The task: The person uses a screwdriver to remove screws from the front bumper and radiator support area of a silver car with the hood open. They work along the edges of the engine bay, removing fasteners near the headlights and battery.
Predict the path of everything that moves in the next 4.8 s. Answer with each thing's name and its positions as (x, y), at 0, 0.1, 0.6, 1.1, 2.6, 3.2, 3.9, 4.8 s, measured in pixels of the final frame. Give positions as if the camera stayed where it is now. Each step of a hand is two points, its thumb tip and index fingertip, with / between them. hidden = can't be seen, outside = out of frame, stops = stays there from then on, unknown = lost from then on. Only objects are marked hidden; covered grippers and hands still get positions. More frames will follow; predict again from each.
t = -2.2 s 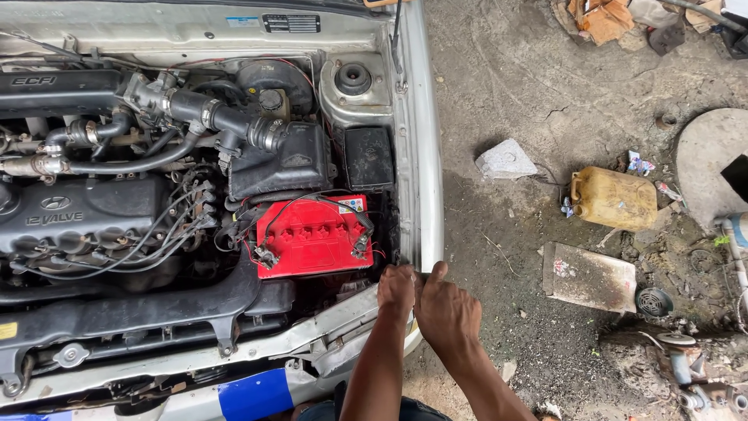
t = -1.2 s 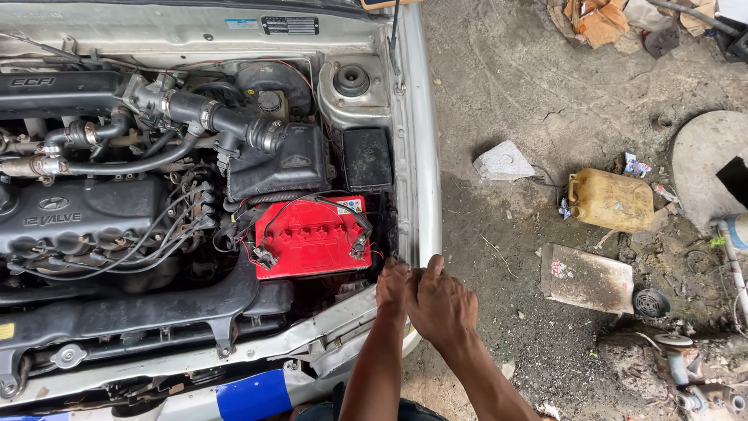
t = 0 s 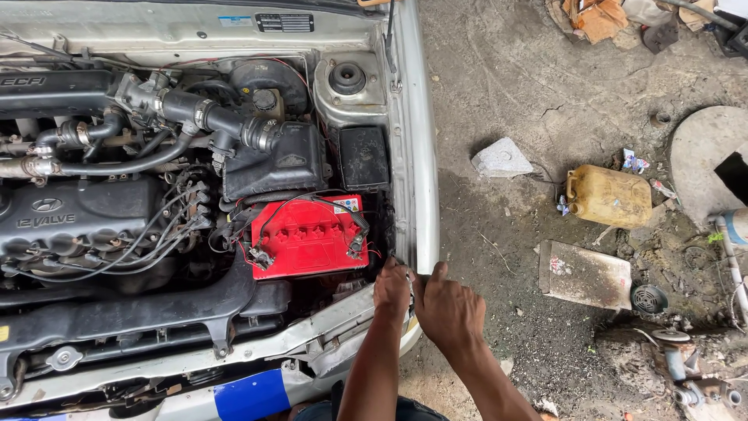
green-handled screwdriver: (422, 278) (420, 277) (420, 279) (425, 279) (421, 283) (422, 279) (429, 274) (469, 178)
left hand: (396, 268)/(409, 271) (394, 267)/(397, 262) (394, 267)/(402, 263) (389, 263)/(404, 264) (394, 269)/(405, 267) (391, 265)/(396, 261) (395, 263)/(402, 269) (427, 179)/(415, 169)
right hand: (417, 277)/(432, 281) (417, 280)/(439, 260) (416, 279)/(430, 271) (419, 279)/(440, 273) (415, 284)/(433, 284) (413, 275)/(431, 290) (425, 271)/(439, 280) (472, 186)/(479, 173)

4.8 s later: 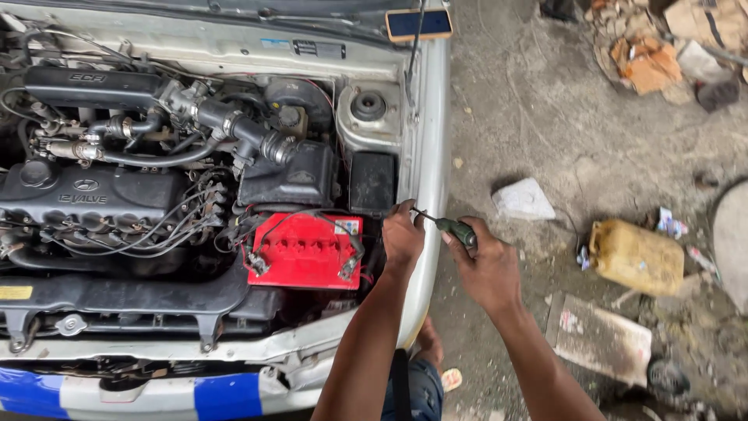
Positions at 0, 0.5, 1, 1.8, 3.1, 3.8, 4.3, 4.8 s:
green-handled screwdriver: (448, 227) (446, 135) (455, 110) (446, 97) (436, 114) stops
left hand: (422, 216)/(412, 204) (422, 158)/(412, 153) (423, 148)/(413, 147) (418, 145)/(414, 149) (414, 152)/(413, 154) stops
right hand: (449, 235)/(459, 223) (445, 141)/(449, 130) (449, 109)/(458, 108) (448, 91)/(446, 86) (442, 109)/(446, 106) (432, 105)/(448, 108) (435, 116)/(438, 102) (439, 110)/(444, 109)

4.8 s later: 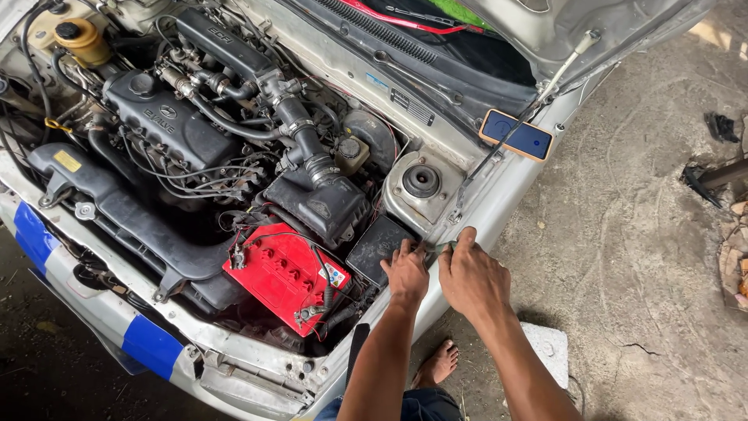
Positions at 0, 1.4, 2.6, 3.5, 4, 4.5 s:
green-handled screwdriver: (443, 248) (444, 254) (435, 254) stops
right hand: (447, 248)/(458, 248) (447, 246)/(470, 250) (428, 256)/(449, 257) (432, 248)/(447, 255) (427, 246)/(447, 252) (424, 251)/(438, 260)

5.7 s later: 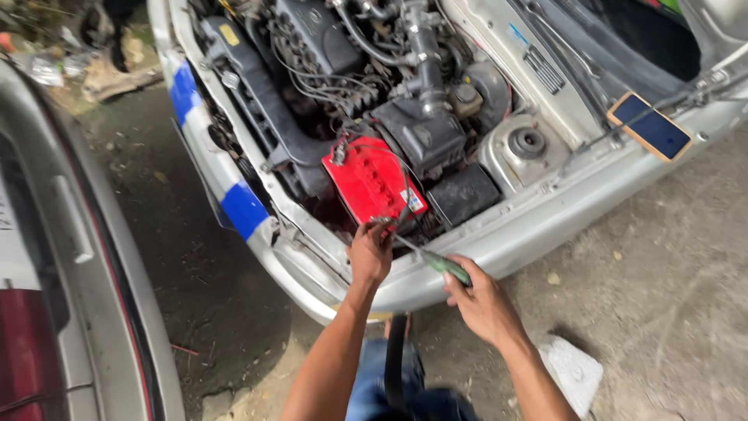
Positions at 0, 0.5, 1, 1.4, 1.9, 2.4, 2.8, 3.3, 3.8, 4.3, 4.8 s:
green-handled screwdriver: (435, 261) (397, 278) (360, 238) (384, 203) (455, 133) (461, 114) (454, 99) (452, 101) (449, 96) (441, 102) (440, 108)
left hand: (393, 234)/(389, 223) (358, 250)/(357, 239) (335, 248)/(328, 249) (364, 212)/(377, 196) (426, 165)/(418, 160) (443, 151)/(451, 144) (439, 146)/(440, 146) (438, 140)/(441, 141) stops
right hand: (446, 275)/(444, 262) (411, 294)/(413, 284) (377, 234)/(382, 236) (383, 204)/(405, 209) (462, 141)/(475, 130) (458, 123)/(472, 109) (457, 106)/(467, 91) (458, 103)/(464, 91) (454, 95)/(463, 79) (448, 103)/(453, 88) (449, 108)/(456, 95)

